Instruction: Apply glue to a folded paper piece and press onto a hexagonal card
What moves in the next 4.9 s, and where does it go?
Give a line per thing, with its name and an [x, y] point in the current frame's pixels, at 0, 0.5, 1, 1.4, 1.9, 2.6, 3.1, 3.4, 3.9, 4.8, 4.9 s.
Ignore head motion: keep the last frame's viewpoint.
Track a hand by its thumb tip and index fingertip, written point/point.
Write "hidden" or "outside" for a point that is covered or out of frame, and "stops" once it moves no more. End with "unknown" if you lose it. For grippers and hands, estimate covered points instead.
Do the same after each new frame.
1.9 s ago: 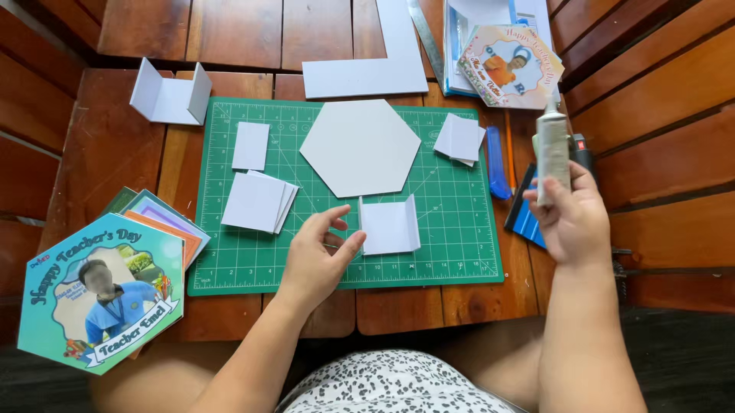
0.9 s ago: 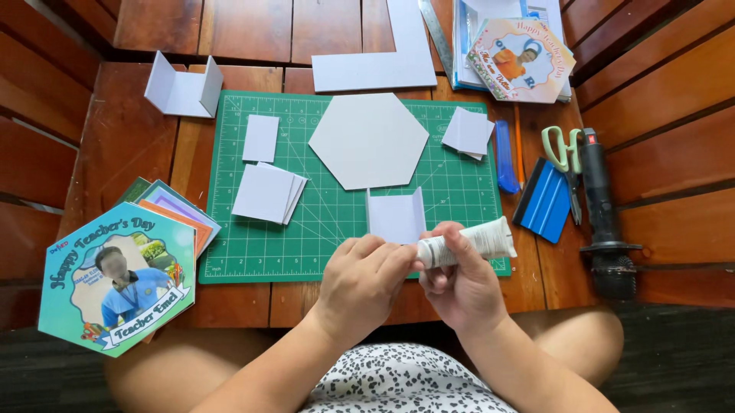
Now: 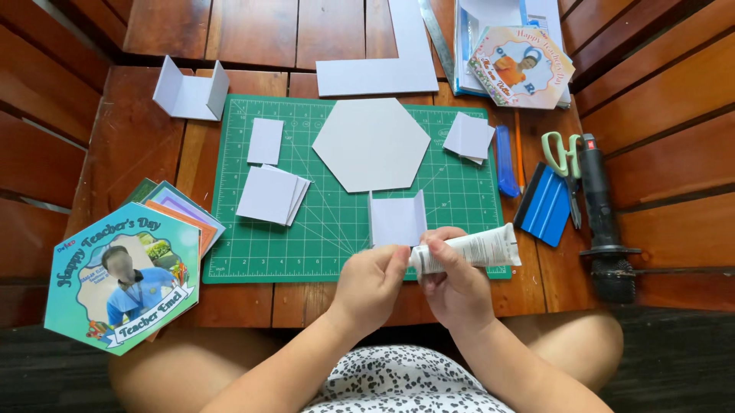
white glue tube: [465, 251] [464, 249] [463, 247] [475, 239] [492, 237] [534, 223] [519, 214] [477, 199] [465, 206] stops
small white glue cap: hidden hidden [401, 259] [303, 234] [289, 232] stops
white U-shaped folded paper piece: [396, 219] [396, 219] [396, 219] [396, 219] [396, 219] [374, 234] [372, 243] [381, 263] [380, 274] stops
left hand: [407, 254]/[398, 271] [408, 260]/[397, 266] [405, 261]/[404, 260] [312, 235]/[306, 235] [376, 264]/[359, 179] [353, 237]/[352, 191] [319, 208]/[376, 207] [347, 216]/[393, 222] [348, 224]/[400, 234] stops
right hand: [434, 236]/[434, 241] [437, 232]/[434, 240] [440, 231]/[438, 238] [461, 220]/[454, 226] [485, 216]/[473, 220] [537, 203]/[518, 202] [509, 199]/[491, 198] [436, 196]/[433, 191] [415, 206]/[419, 200] [412, 207]/[411, 203] [414, 206]/[411, 203]

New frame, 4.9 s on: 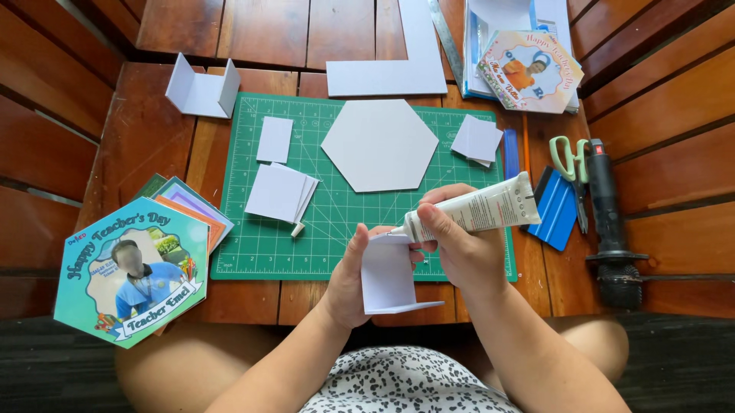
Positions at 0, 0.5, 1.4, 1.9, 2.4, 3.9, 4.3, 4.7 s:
white glue tube: [473, 211] [475, 211] [482, 211] [485, 211] [489, 212] [502, 213] stops
left hand: [359, 224]/[407, 236] [359, 224]/[408, 237] [356, 224]/[408, 235] [353, 221]/[408, 229] [350, 222]/[407, 228] [343, 219]/[404, 222] stops
right hand: [423, 206]/[420, 203] [426, 206]/[423, 204] [435, 206]/[432, 207] [437, 205]/[436, 206] [443, 205]/[443, 207] [457, 201]/[455, 206] [461, 202]/[459, 205] [464, 202]/[463, 204]

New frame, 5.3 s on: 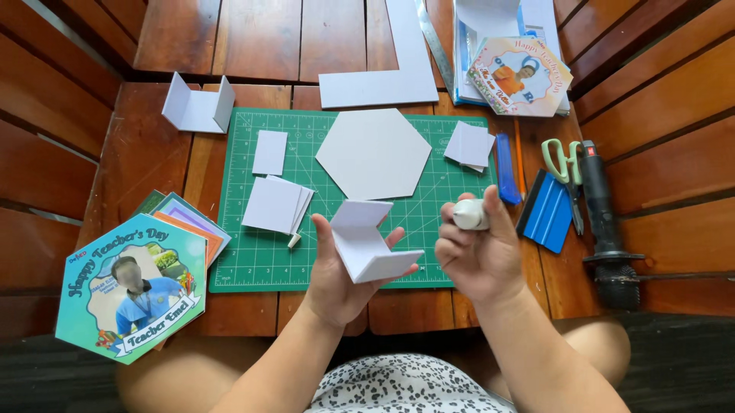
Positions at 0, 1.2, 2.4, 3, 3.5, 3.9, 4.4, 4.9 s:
white glue tube: [472, 215] [486, 222] [482, 227] [483, 225] [484, 224] [486, 223] stops
left hand: [315, 213]/[375, 205] [397, 281]/[372, 211] stops
right hand: [491, 189]/[465, 199] [454, 219]/[445, 222] [440, 229]/[434, 230] [441, 224]/[436, 227] [445, 221]/[438, 224] [445, 220]/[440, 224] [448, 216]/[443, 220] [450, 215]/[446, 220]

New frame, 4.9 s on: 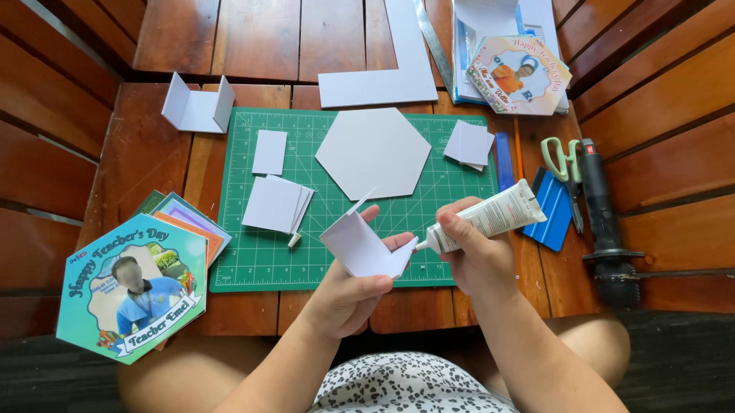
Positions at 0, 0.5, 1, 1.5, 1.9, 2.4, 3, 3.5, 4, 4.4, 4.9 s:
white glue tube: [487, 218] [488, 217] [487, 215] [488, 213] [489, 213] [491, 209] [515, 215] [501, 192] [483, 185] [451, 119] [444, 159]
white U-shaped folded paper piece: [359, 244] [359, 245] [359, 244] [358, 245] [358, 244] [353, 234] [319, 137] [311, 108] [294, 115] stops
white U-shaped folded paper piece: [197, 108] [197, 108] [197, 108] [197, 108] [197, 108] [197, 108] [197, 108] [197, 108] [197, 108] [201, 108] [116, 98]
left hand: [392, 287]/[374, 210] [393, 289]/[375, 211] [391, 289]/[375, 210] [392, 289]/[375, 210] [391, 289]/[374, 210] [348, 249]/[368, 205] [313, 143]/[327, 141] [311, 118]/[305, 122] [264, 112]/[256, 118] [180, 120]/[158, 115] [89, 102]/[74, 109]
right hand: [448, 214]/[444, 220] [448, 212]/[444, 218] [448, 209]/[446, 216] [450, 205]/[449, 213] [451, 203]/[451, 212] [500, 182]/[473, 205] [540, 183]/[503, 207] [502, 159]/[487, 179] [478, 162]/[469, 178] [430, 104]/[427, 117] [438, 143]/[429, 144]

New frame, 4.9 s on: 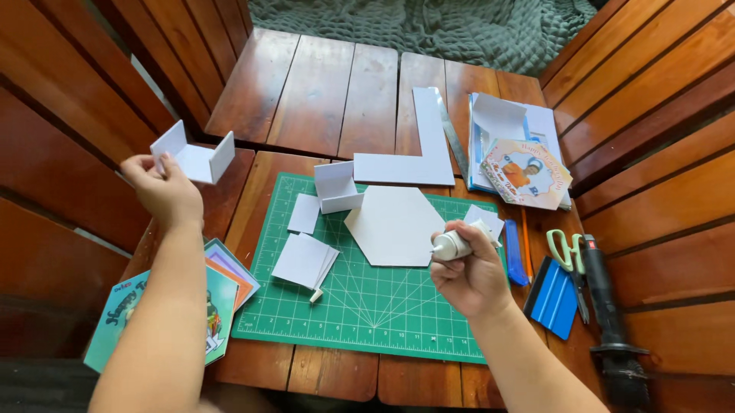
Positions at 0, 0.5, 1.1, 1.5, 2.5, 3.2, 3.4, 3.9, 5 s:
white glue tube: [463, 240] [491, 252] [467, 246] [461, 243] stops
white U-shaped folded paper piece: [194, 158] [376, 279] [403, 296] stops
left hand: [174, 160]/[162, 164] [358, 259]/[361, 241] [404, 269]/[410, 263] [399, 267]/[406, 262] stops
right hand: [458, 226]/[451, 226] [488, 240]/[470, 238] [441, 242]/[440, 237] [435, 237]/[433, 235] [425, 236]/[426, 236] [425, 235]/[426, 235] [426, 234]/[427, 235] [428, 235]/[429, 235] [431, 235]/[433, 237]

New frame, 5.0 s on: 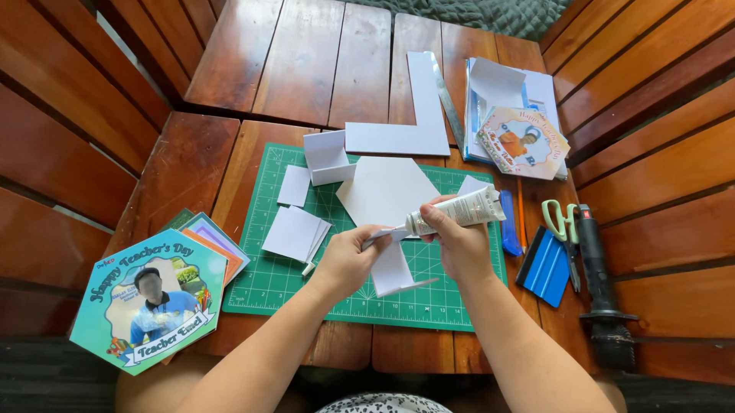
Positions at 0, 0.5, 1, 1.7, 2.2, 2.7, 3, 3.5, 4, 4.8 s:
white glue tube: [456, 212] [460, 213] [462, 213] [469, 213] [473, 212] [476, 212] [476, 213] [461, 222] [458, 225] [461, 232]
white U-shaped folded paper piece: [392, 266] [392, 266] [391, 265] [391, 264] [390, 263] [389, 263] [389, 262] [387, 240] [382, 231] [372, 215]
left hand: [391, 238]/[398, 237] [391, 237]/[398, 235] [390, 236]/[398, 233] [389, 235]/[396, 232] [388, 235]/[396, 231] [386, 234]/[394, 231] [387, 234]/[394, 231] [376, 222]/[361, 204] [382, 242]/[368, 225] [381, 228]/[361, 216]
right hand: [425, 206]/[427, 208] [427, 206]/[429, 208] [431, 204]/[433, 207] [438, 204]/[440, 207] [442, 204]/[444, 206] [444, 202]/[447, 206] [445, 203]/[447, 206] [471, 207]/[450, 216] [474, 212]/[454, 217] [454, 219]/[441, 220]

